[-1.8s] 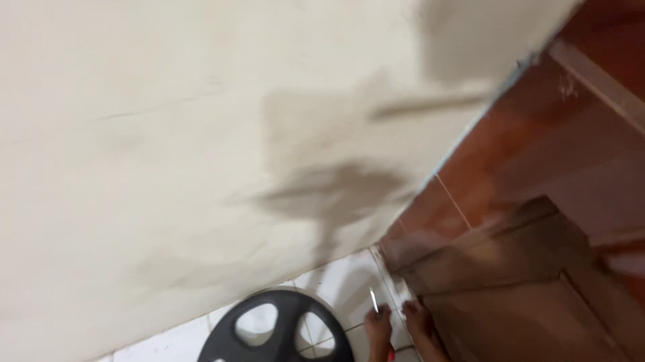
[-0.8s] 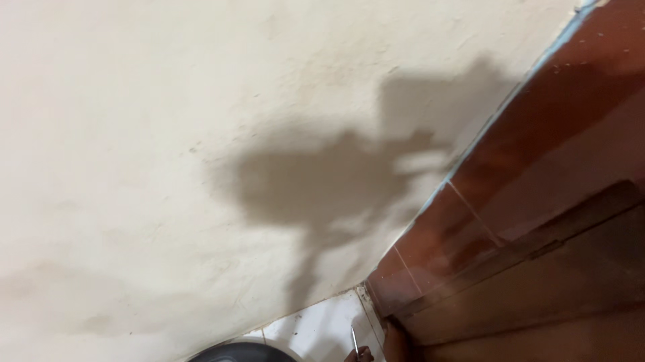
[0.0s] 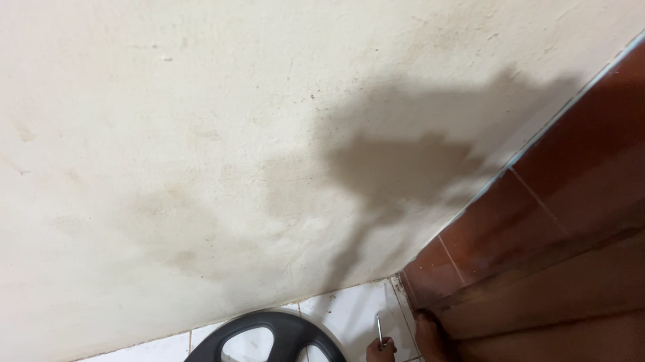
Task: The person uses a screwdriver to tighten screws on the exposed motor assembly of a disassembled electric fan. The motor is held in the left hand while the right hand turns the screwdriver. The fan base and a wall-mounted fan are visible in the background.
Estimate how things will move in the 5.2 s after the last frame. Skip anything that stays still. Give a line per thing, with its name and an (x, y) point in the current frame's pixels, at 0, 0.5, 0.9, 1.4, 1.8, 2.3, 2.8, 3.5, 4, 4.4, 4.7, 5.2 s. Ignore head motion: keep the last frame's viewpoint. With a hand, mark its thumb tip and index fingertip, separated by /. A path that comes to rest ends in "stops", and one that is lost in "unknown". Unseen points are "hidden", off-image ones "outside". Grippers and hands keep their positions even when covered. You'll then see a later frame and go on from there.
red and black screwdriver: (382, 345) (389, 326) (386, 320) (403, 348) outside outside hidden hidden hidden hidden hidden hidden
left hand: (393, 332)/(393, 332) (397, 315)/(396, 318) (393, 313)/(393, 315) (414, 331)/(411, 335) outside outside unknown
right hand: (410, 315)/(410, 317) (391, 316)/(391, 314) (389, 309)/(391, 309) (414, 322)/(410, 324) (458, 347)/(449, 342) outside unknown

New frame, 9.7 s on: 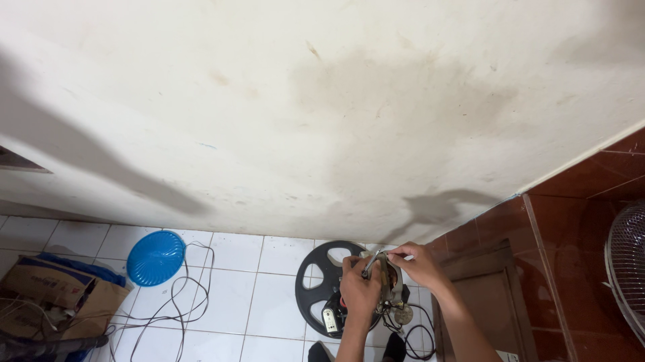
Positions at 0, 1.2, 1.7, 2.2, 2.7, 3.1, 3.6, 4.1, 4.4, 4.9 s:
right hand: (390, 256)/(390, 253) (388, 256)/(387, 253) (387, 255)/(389, 253) (386, 255)/(386, 251) (385, 251)/(388, 252) (385, 255)/(385, 252) (384, 264)/(384, 247) (385, 270)/(384, 250) stops

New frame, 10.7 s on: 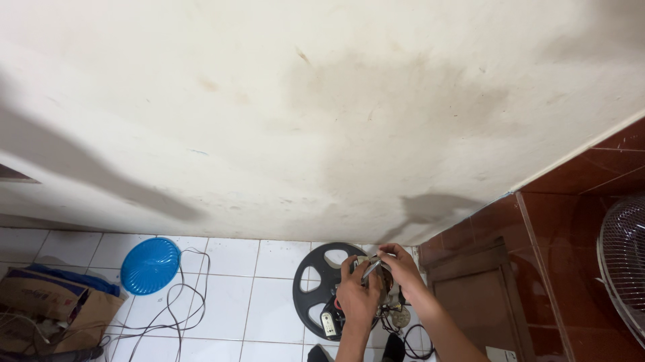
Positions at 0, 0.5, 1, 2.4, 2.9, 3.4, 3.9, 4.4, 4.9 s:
red and black screwdriver: (364, 277) (363, 276) (364, 276) (364, 276) (365, 276) (364, 273) (362, 273) (360, 273) (348, 270)
left hand: (371, 271)/(366, 261) (371, 271)/(366, 260) (372, 269)/(367, 259) (374, 267)/(370, 259) (375, 266)/(370, 258) (375, 264)/(370, 255) (371, 268)/(368, 257) (372, 269)/(369, 257) (363, 261)/(364, 251)
right hand: (380, 253)/(378, 250) (385, 256)/(381, 248) (386, 254)/(382, 253) (388, 257)/(386, 253) (388, 256)/(387, 255) (387, 250)/(388, 251) (388, 251)/(386, 252) (387, 253)/(386, 254) (388, 259)/(400, 251)

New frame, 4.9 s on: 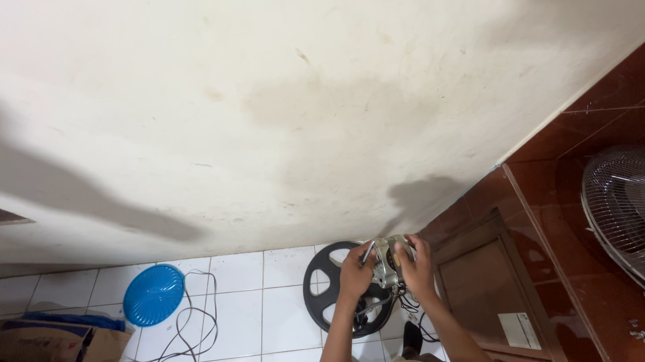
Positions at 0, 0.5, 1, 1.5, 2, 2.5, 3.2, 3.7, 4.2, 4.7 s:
red and black screwdriver: (361, 263) (359, 272) (377, 295) (414, 296) (405, 301) (404, 300) (401, 310) (408, 308) stops
exposed metal fan motor: (391, 257) (393, 260) (395, 264) (402, 257) (400, 256) (405, 251) (403, 259) stops
left hand: (374, 251)/(372, 242) (371, 265)/(368, 276) (388, 293)/(388, 291) (423, 289)/(419, 291) (406, 282)/(414, 292) (384, 286)/(396, 276) (381, 259)/(381, 248) (386, 262)/(387, 252) stops
right hand: (396, 245)/(405, 235) (384, 277)/(412, 243) (398, 284)/(413, 242) (416, 271)/(400, 233) (414, 273)/(407, 235) (418, 311)/(413, 302) (411, 336)/(410, 328) (413, 334)/(416, 328) (417, 338)/(420, 332) (414, 337)/(424, 330)

